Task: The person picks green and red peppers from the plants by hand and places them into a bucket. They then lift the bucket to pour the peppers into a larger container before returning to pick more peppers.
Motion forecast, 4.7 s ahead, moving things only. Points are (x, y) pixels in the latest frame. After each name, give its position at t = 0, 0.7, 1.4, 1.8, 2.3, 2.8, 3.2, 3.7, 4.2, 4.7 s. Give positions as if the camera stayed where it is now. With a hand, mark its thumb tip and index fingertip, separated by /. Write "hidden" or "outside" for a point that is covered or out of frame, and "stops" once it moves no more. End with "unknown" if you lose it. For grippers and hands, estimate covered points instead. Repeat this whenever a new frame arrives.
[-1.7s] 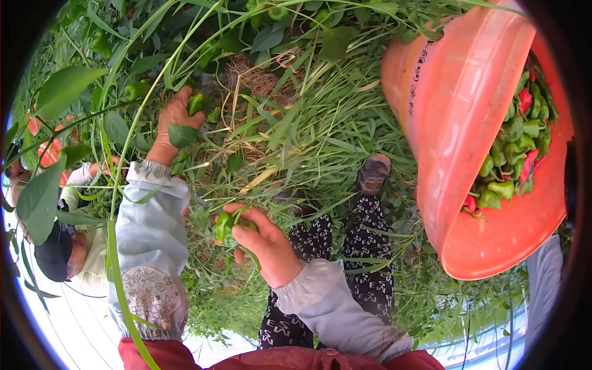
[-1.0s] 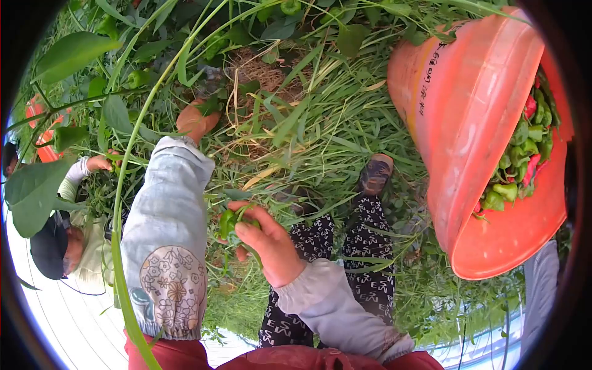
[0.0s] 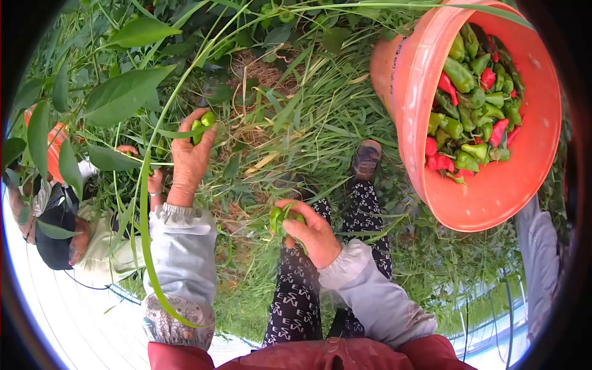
light green pepper: (204, 125) (468, 101) stops
leafy pepper branch: (79, 129) (79, 129) (79, 129) (86, 76) (77, 165) (88, 115) (56, 138) (143, 251) (167, 216) (169, 223)
left hand: (214, 127)/(206, 113) (503, 216)/(512, 151) (181, 83)/(182, 68) (169, 88)/(175, 73) (168, 143)/(179, 115) (190, 222)/(192, 203) (195, 243)/(196, 233) (110, 204)/(117, 201) (135, 144)/(133, 126) (126, 140)/(125, 132)
right hand: (288, 221)/(279, 205) (536, 225)/(539, 189) (309, 262)/(305, 246) (319, 247)/(316, 233) (313, 248)/(306, 233) (183, 126)/(167, 93) (92, 122)/(92, 81) (184, 193)/(158, 182) (187, 201)/(180, 194) (188, 212)/(179, 198)

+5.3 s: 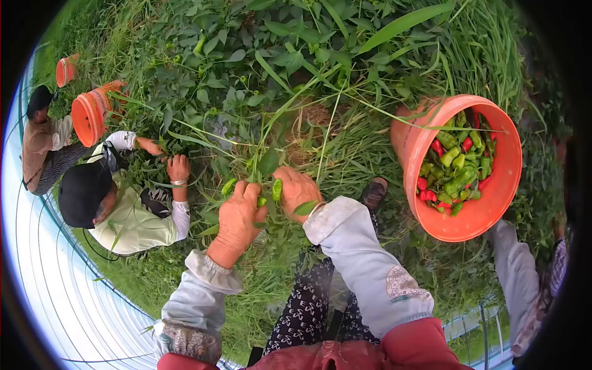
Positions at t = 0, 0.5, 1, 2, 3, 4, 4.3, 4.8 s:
small green pepper: (262, 201) (262, 214) (241, 171) (303, 74) (305, 84) hidden hidden hidden
leafy pepper branch: (252, 190) (250, 198) (257, 183) (279, 195) (304, 160) (297, 170) (300, 174) hidden
left hand: (261, 208)/(257, 190) (268, 215)/(262, 201) (249, 167)/(253, 152) (303, 83)/(306, 70) (318, 92)/(314, 89) (334, 80)/(336, 70) (338, 95)/(347, 88) (350, 108)/(354, 97)
right hand: (281, 192)/(268, 166) (270, 188)/(255, 170) (271, 192)/(255, 171) (276, 230)/(278, 195) (336, 172)/(325, 158) (319, 178)/(313, 169) (322, 176)/(316, 168) (345, 156)/(337, 150)

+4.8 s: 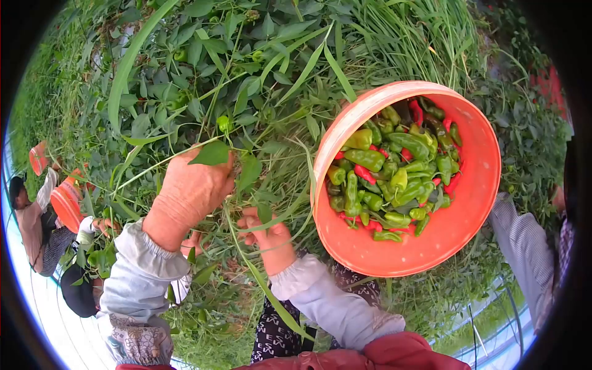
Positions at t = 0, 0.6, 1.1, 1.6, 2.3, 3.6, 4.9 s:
glossy green pepper: (224, 124) (224, 124) (240, 198) hidden hidden hidden hidden
leafy pepper branch: hidden hidden hidden hidden hidden (161, 116) (171, 251)
left hand: (225, 176)/(223, 163) (227, 255)/(217, 246) (211, 237)/(230, 211) (237, 274)/(243, 250) (373, 235)/(386, 208) (170, 161)/(162, 167) (169, 210)/(171, 192)
right hand: (246, 223)/(240, 215) (239, 216)/(229, 207) (251, 226)/(232, 209) (244, 232)/(220, 224) (227, 267)/(206, 245) (232, 262)/(210, 236) (280, 320)/(266, 294)

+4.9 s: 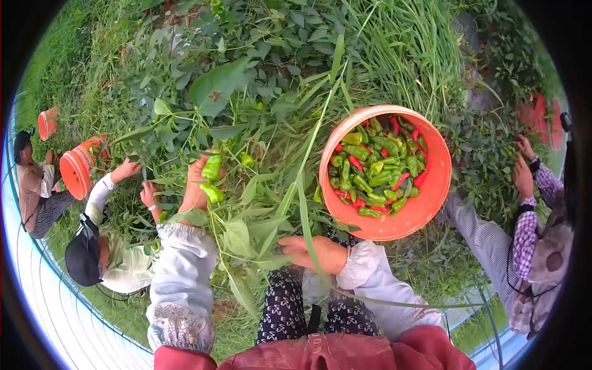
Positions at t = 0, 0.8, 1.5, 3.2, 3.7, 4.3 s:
stubby green pepper: hidden (242, 184) (303, 214) (274, 199) (288, 192) (296, 227)
large green pepper: (212, 167) (215, 218) (230, 227) (242, 225) (245, 225) (262, 223)
leafy pepper branch: (211, 199) (240, 230) (261, 232) (273, 234) (278, 228) (289, 225)
left hand: (219, 167)/(221, 155) (232, 202)/(235, 194) (241, 208)/(244, 200) (250, 208)/(253, 193) (249, 202)/(251, 192) (259, 202)/(261, 192)
right hand: (292, 253)/(282, 235) (243, 192)/(248, 175) (284, 223)/(286, 208) (265, 204)/(264, 194) (279, 198)/(284, 181) (280, 228)/(282, 220)

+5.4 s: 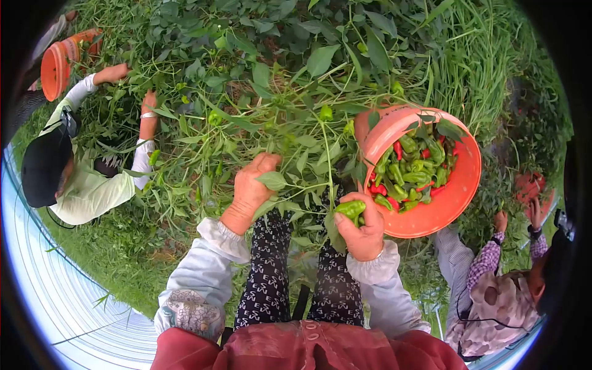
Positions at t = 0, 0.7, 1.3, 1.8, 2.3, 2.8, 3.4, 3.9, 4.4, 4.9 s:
stubby green pepper: (359, 220) (382, 230) (374, 230) (373, 239) hidden hidden hidden hidden hidden hidden
large green pepper: (350, 209) (378, 217) (368, 214) (368, 226) hidden hidden hidden hidden hidden hidden
leafy pepper branch: (310, 157) (317, 157) (317, 157) (323, 148) (418, 84) hidden hidden hidden hidden hidden
left hand: (269, 174)/(276, 159) (229, 163)/(226, 155) (274, 211)/(274, 204) (344, 204)/(344, 187) (427, 206)/(436, 185) (391, 51)/(403, 35) (260, 120)/(258, 113) (269, 141)/(260, 132) (261, 149)/(254, 141) (251, 174)/(248, 166)
right hand: (336, 216)/(346, 200) (360, 225)/(370, 206) (359, 223)/(359, 209) (358, 236)/(362, 219) (444, 223)/(448, 208) (459, 218)/(461, 209) (446, 219)/(445, 209) (332, 147)/(323, 135) (312, 137)/(309, 123) (299, 144)/(293, 116)

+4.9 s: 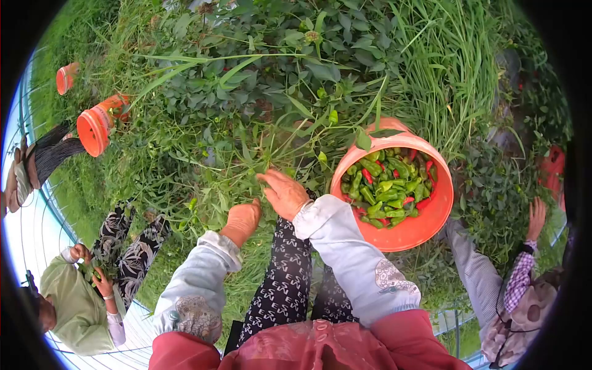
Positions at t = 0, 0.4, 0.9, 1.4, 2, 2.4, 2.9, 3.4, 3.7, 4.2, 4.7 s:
orange plastic bucket: (390, 186) (390, 186) (390, 186) (390, 186) (397, 189) (402, 190) (404, 194) stops
left hand: (255, 212)/(252, 206) (265, 142)/(263, 147) (303, 131)/(286, 114) (273, 120)/(271, 115) (311, 127)/(307, 111) (316, 133)/(310, 128) (326, 137)/(324, 136) (315, 148)/(317, 144) (344, 112)/(333, 101) (346, 161)/(351, 147) (315, 125)/(316, 118)
right hand: (269, 191)/(263, 173) (280, 211)/(270, 200) (292, 227)/(289, 219) (391, 178)/(395, 158) (442, 205)/(443, 183) (446, 204)/(448, 183) (447, 214)/(450, 193) (450, 220)/(453, 202) (450, 214)/(454, 198) stops

